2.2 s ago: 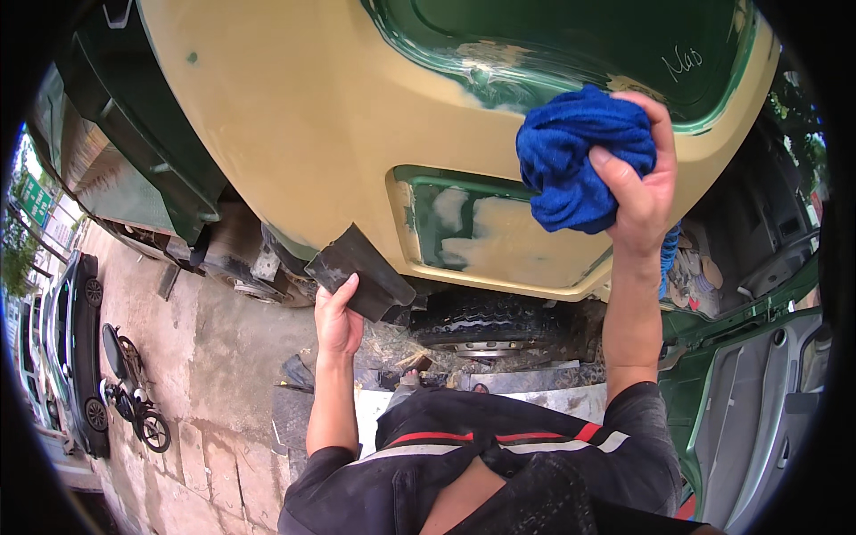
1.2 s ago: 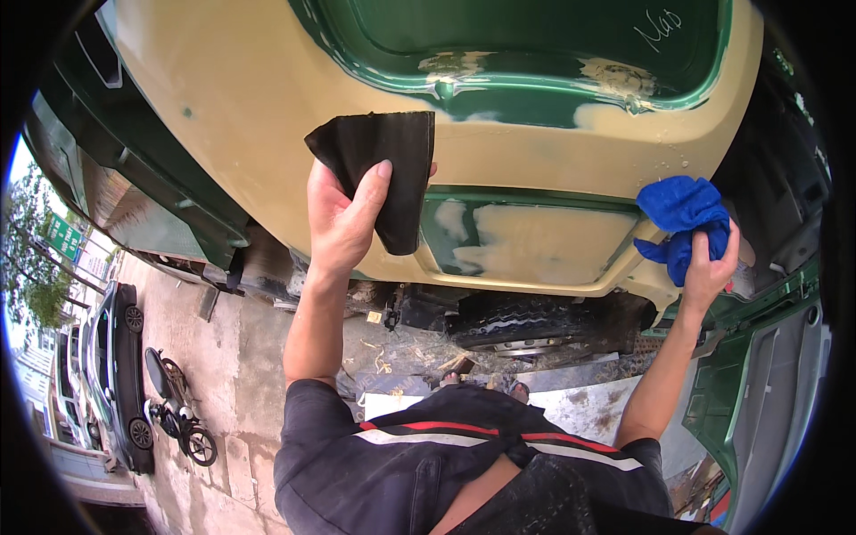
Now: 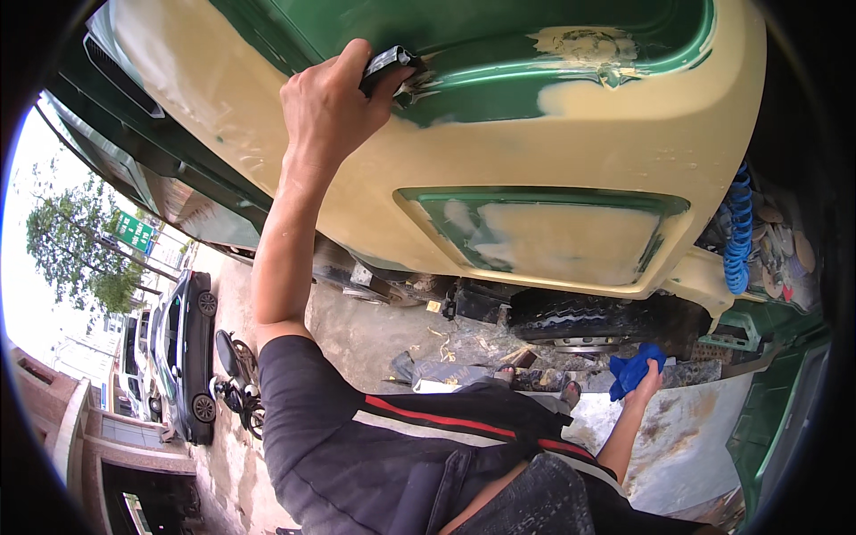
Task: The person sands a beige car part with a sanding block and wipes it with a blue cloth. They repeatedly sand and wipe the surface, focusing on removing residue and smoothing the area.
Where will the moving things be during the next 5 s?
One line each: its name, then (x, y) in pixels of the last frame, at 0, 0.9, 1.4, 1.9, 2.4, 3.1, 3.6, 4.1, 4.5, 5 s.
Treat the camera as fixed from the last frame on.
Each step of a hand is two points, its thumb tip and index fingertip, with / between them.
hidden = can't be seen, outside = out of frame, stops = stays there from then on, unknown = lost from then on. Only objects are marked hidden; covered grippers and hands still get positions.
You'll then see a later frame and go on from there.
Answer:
blue cloth: (634, 369) (622, 370) (619, 384) (616, 375) (614, 391) (614, 385) (612, 390) (607, 381) (606, 361) (596, 300)
folded dark sandpaper sheet: (389, 68) (390, 119) (370, 132) (392, 112) (383, 123) (408, 69) (406, 80) (408, 82) (373, 98) (370, 89)
left hand: (382, 77)/(366, 73) (395, 146)/(422, 55) (396, 156)/(420, 78) (406, 130)/(436, 55) (396, 139)/(425, 62) (389, 72)/(391, 55) (375, 76)/(379, 76) (395, 62)/(381, 80) (361, 89)/(355, 90) (371, 78)/(362, 83)
right hand: (651, 359)/(651, 356) (638, 360)/(639, 358) (635, 374)/(633, 371) (632, 363)/(630, 361) (629, 380)/(626, 377) (630, 375)/(626, 371) (630, 381)/(625, 378) (626, 372)/(620, 369) (615, 359)/(617, 353) (594, 325)/(608, 297)

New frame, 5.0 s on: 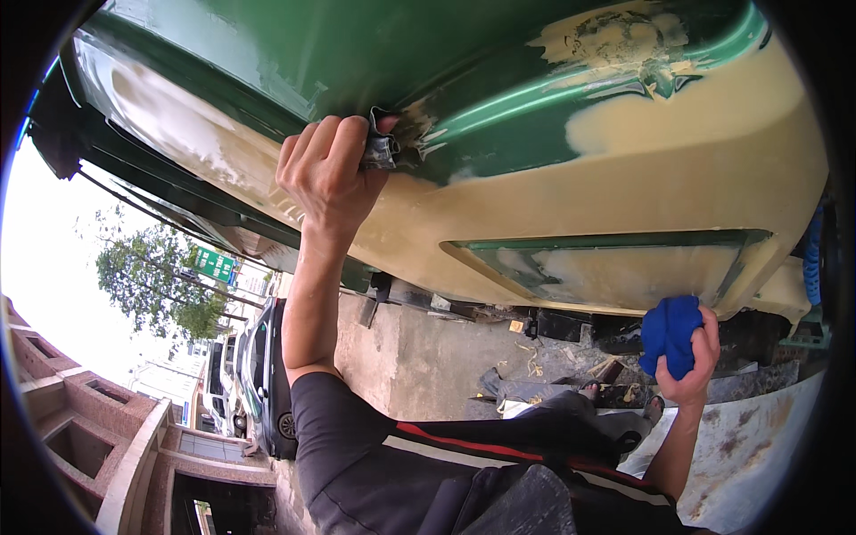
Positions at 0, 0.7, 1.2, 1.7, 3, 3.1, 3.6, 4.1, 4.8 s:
blue cloth: (671, 334) (678, 310) (679, 310) (676, 310) (676, 298) (673, 303) (670, 300) (666, 305) (663, 307)
folded dark sandpaper sheet: (381, 142) (377, 148) (382, 148) (374, 151) (622, 50) (603, 60) (572, 48) (511, 71) (485, 75)
left hand: (381, 127)/(367, 140) (388, 116)/(360, 138) (397, 120)/(368, 150) (386, 118)/(361, 138) (536, 51)/(525, 50) (524, 58)/(523, 50) (526, 37)/(495, 51) (507, 47)/(468, 71) (509, 45)/(467, 65)
right hand: (668, 363)/(684, 330) (677, 327)/(695, 302) (677, 324)/(695, 301) (675, 326)/(695, 302) (672, 319)/(690, 294) (671, 320)/(689, 294) (664, 311)/(683, 292) (661, 317)/(678, 297) (658, 316)/(676, 293)

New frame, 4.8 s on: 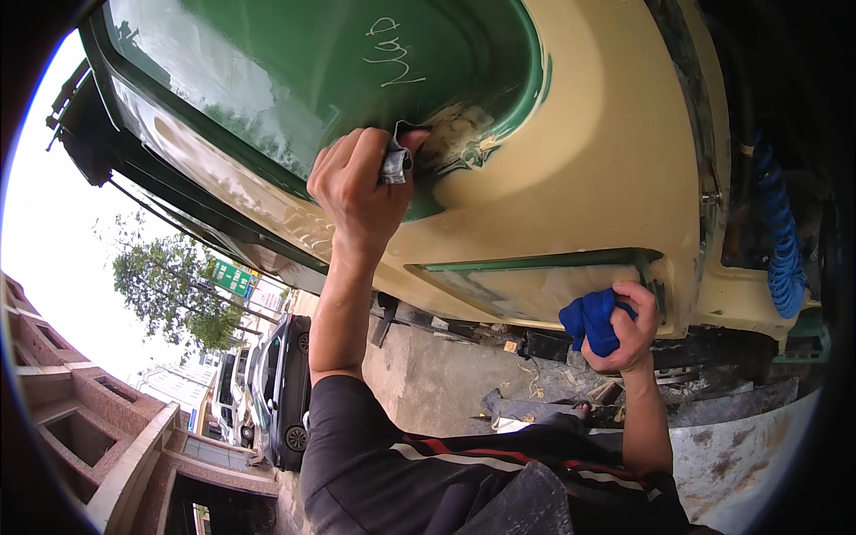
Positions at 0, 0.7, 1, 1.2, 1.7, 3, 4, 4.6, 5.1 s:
blue cloth: (593, 321) (595, 320) (595, 323) (597, 320) (590, 323) (598, 325) (603, 333) (576, 349) (606, 463)
folded dark sandpaper sheet: (396, 158) (413, 139) (392, 151) (415, 129) (399, 145) (457, 126) (384, 260) (554, 388) (585, 448)
left hand: (413, 132)/(383, 153) (421, 131)/(384, 157) (419, 134)/(382, 157) (431, 126)/(392, 147) (432, 131)/(386, 156) (445, 133)/(412, 138) (408, 234)/(406, 236) (550, 372)/(555, 368) (606, 438)/(609, 445)
right hand: (591, 329)/(604, 309) (595, 330)/(603, 311) (593, 332)/(602, 310) (591, 333)/(602, 311) (590, 334)/(601, 310) (594, 339)/(603, 314) (603, 335)/(617, 316) (559, 375)/(589, 351) (592, 512)/(599, 511)

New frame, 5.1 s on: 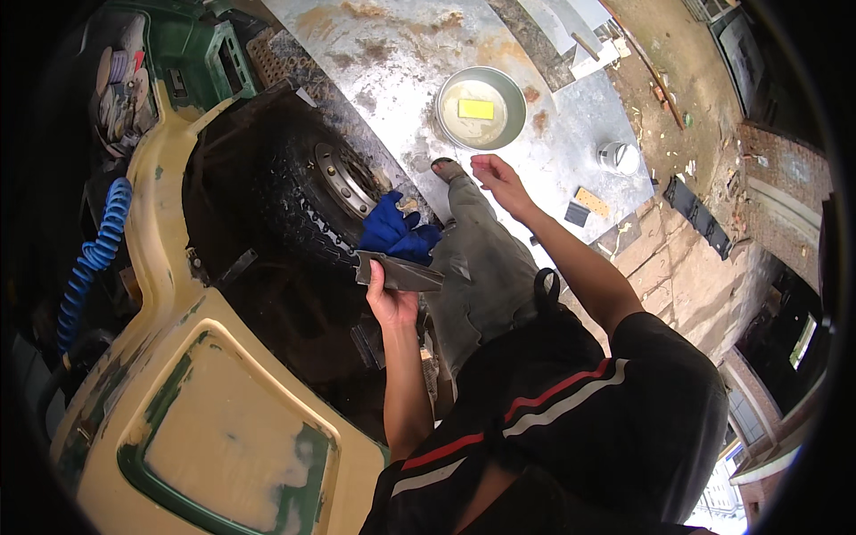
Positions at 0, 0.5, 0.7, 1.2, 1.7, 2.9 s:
blue cloth: (397, 230) (399, 240) (409, 239) (421, 213) (420, 215) (302, 505)
folded dark sandpaper sheet: (399, 273) (403, 265) (409, 258) (426, 235) (426, 237) (346, 514)
curled dark sandpaper sheet: hidden hidden hidden (482, 121) (487, 116) (185, 434)
left hand: (368, 264)/(377, 248) (383, 258)/(388, 253) (396, 251)/(399, 249) (411, 232)/(410, 226) (410, 236)/(408, 230) (346, 510)/(343, 516)
right hand: (472, 173)/(468, 163) (470, 132)/(475, 121) (477, 138)/(481, 130) (483, 129)/(487, 131) (496, 132)/(500, 122) (218, 438)/(212, 430)

